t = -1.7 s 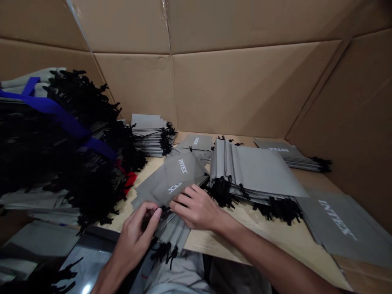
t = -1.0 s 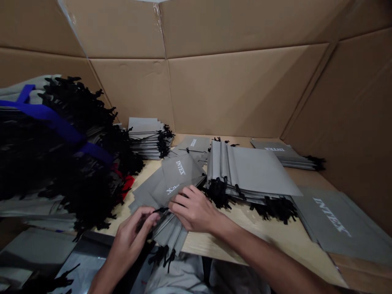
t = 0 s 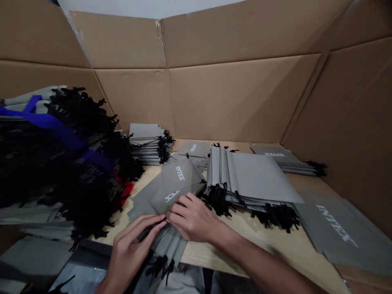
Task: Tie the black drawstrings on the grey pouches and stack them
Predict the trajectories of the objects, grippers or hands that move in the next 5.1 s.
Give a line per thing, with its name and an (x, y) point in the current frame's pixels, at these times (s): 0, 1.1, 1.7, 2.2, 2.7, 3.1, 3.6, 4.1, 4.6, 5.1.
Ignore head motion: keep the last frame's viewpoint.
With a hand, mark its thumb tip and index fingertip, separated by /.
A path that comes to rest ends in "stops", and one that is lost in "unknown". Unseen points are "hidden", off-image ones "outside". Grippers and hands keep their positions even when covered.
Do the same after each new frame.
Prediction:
grey INTEX pouch with black drawstring: (168, 203) (167, 205) (170, 202) (169, 203) (167, 203) (165, 204) (169, 202) (168, 203) (161, 204) (158, 205)
left hand: (162, 223)/(165, 221) (162, 225)/(160, 225) (155, 220)/(156, 213) (153, 218)/(147, 235) (151, 216)/(142, 236) (151, 213)/(148, 229) (151, 214)/(149, 229) (150, 213)/(150, 228) (144, 210)/(149, 221) (145, 211)/(150, 221)
right hand: (169, 217)/(174, 221) (171, 225)/(172, 229) (171, 221)/(174, 224) (172, 221)/(174, 225) (167, 224)/(173, 222) (185, 211)/(170, 216) unknown

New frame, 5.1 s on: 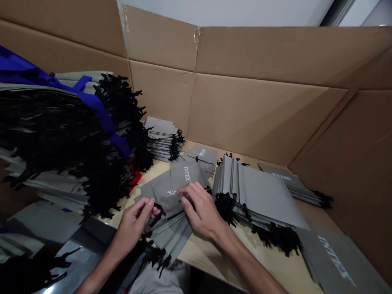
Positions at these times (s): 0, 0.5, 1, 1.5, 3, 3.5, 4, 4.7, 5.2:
grey INTEX pouch with black drawstring: (169, 198) (171, 197) (170, 199) (168, 193) (158, 193) stops
grey INTEX pouch with black drawstring: hidden hidden hidden hidden (177, 215) (176, 216) (176, 219) (176, 221) (175, 225)
left hand: (154, 201)/(156, 212) (156, 202)/(156, 213) (155, 202)/(155, 213) (154, 205)/(151, 200) (165, 214)/(166, 212) (166, 215)/(164, 211) (166, 216)/(163, 217) (165, 219)/(164, 221) (161, 222)/(162, 223)
right hand: (183, 198)/(177, 197) (176, 205)/(182, 218) (173, 218)/(172, 206) (176, 204)/(172, 202) (172, 214)/(169, 212) (170, 215)/(168, 214) (170, 219)/(168, 218) (173, 221)/(167, 220) (170, 224)/(167, 223)

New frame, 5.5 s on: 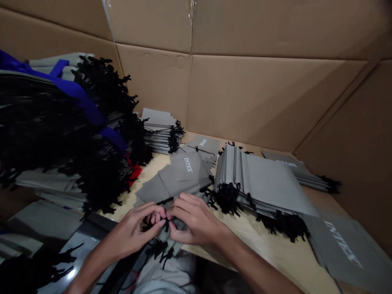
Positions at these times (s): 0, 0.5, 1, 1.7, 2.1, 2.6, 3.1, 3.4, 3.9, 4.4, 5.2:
grey INTEX pouch with black drawstring: (176, 220) (174, 224) (170, 218) (177, 216) (177, 216) (174, 216) (172, 216) (174, 213) (178, 211) (181, 211) (178, 219)
left hand: (161, 219)/(163, 222) (161, 226)/(160, 227) (163, 221)/(159, 225) (165, 215)/(163, 215) (165, 215)/(164, 215) (166, 214)/(163, 214) (164, 205)/(166, 212) (163, 213)/(162, 211) (162, 224)/(165, 226) (158, 231)/(164, 234) (160, 223)/(163, 220)
right hand: (172, 220)/(168, 218) (171, 225)/(165, 224) (167, 225)/(169, 225) (174, 214)/(170, 213) (173, 212)/(171, 213) (173, 210)/(171, 213) (169, 209)/(164, 207) (173, 211)/(168, 211) (170, 231)/(177, 229) (172, 236)/(179, 236) (174, 225)/(170, 214)

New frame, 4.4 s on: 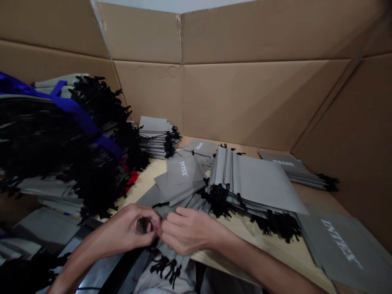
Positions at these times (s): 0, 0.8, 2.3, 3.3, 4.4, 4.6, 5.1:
grey INTEX pouch with black drawstring: (173, 214) (170, 222) (166, 212) stops
left hand: (150, 234)/(156, 237) (153, 226)/(157, 223) (147, 219)/(150, 213) (152, 218)/(154, 213) (147, 216)/(148, 223) (146, 216)/(144, 225) (146, 216)/(146, 221)
right hand: (163, 238)/(170, 238) (165, 228)/(162, 217) (157, 216)/(157, 211) (163, 213)/(163, 214) (161, 214)/(160, 212) (161, 214)/(162, 214) (162, 214)/(164, 215)

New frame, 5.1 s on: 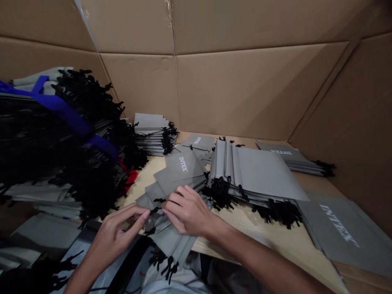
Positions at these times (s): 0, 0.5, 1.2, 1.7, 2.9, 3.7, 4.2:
grey INTEX pouch with black drawstring: (170, 209) (170, 209) (170, 210) (170, 208) (168, 209) (162, 210) (162, 210)
left hand: (148, 214)/(148, 220) (153, 213)/(148, 229) (150, 209)/(152, 223) (154, 212)/(156, 207) (141, 219)/(146, 205) (148, 238)/(157, 229) (150, 231)/(153, 227)
right hand: (164, 211)/(166, 212) (161, 214)/(164, 210) (162, 213)/(166, 216) (163, 212)/(168, 213) (163, 216)/(168, 215) (171, 209)/(174, 208) (168, 224)/(169, 214)

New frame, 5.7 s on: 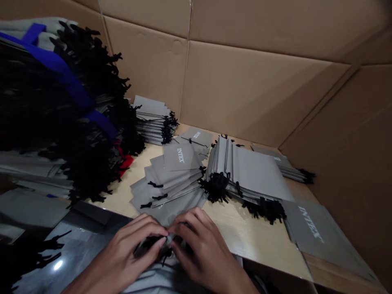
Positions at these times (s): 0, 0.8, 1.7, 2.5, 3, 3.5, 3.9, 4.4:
grey INTEX pouch with black drawstring: (175, 217) (176, 215) (180, 213) (180, 214) (180, 214) (179, 214) (177, 209) (173, 207)
left hand: (158, 237)/(167, 239) (165, 226)/(163, 233) (172, 223)/(169, 220) (173, 229)/(170, 227) (168, 233)/(170, 232) (160, 242)/(166, 244) (162, 237)/(161, 241) (162, 235)/(163, 233)
right hand: (174, 242)/(169, 236) (181, 228)/(172, 227) (180, 230)/(179, 226) (183, 235)/(180, 231) (181, 238)/(177, 233) (181, 242)/(174, 238) (176, 238)/(169, 233) (174, 231)/(168, 228)

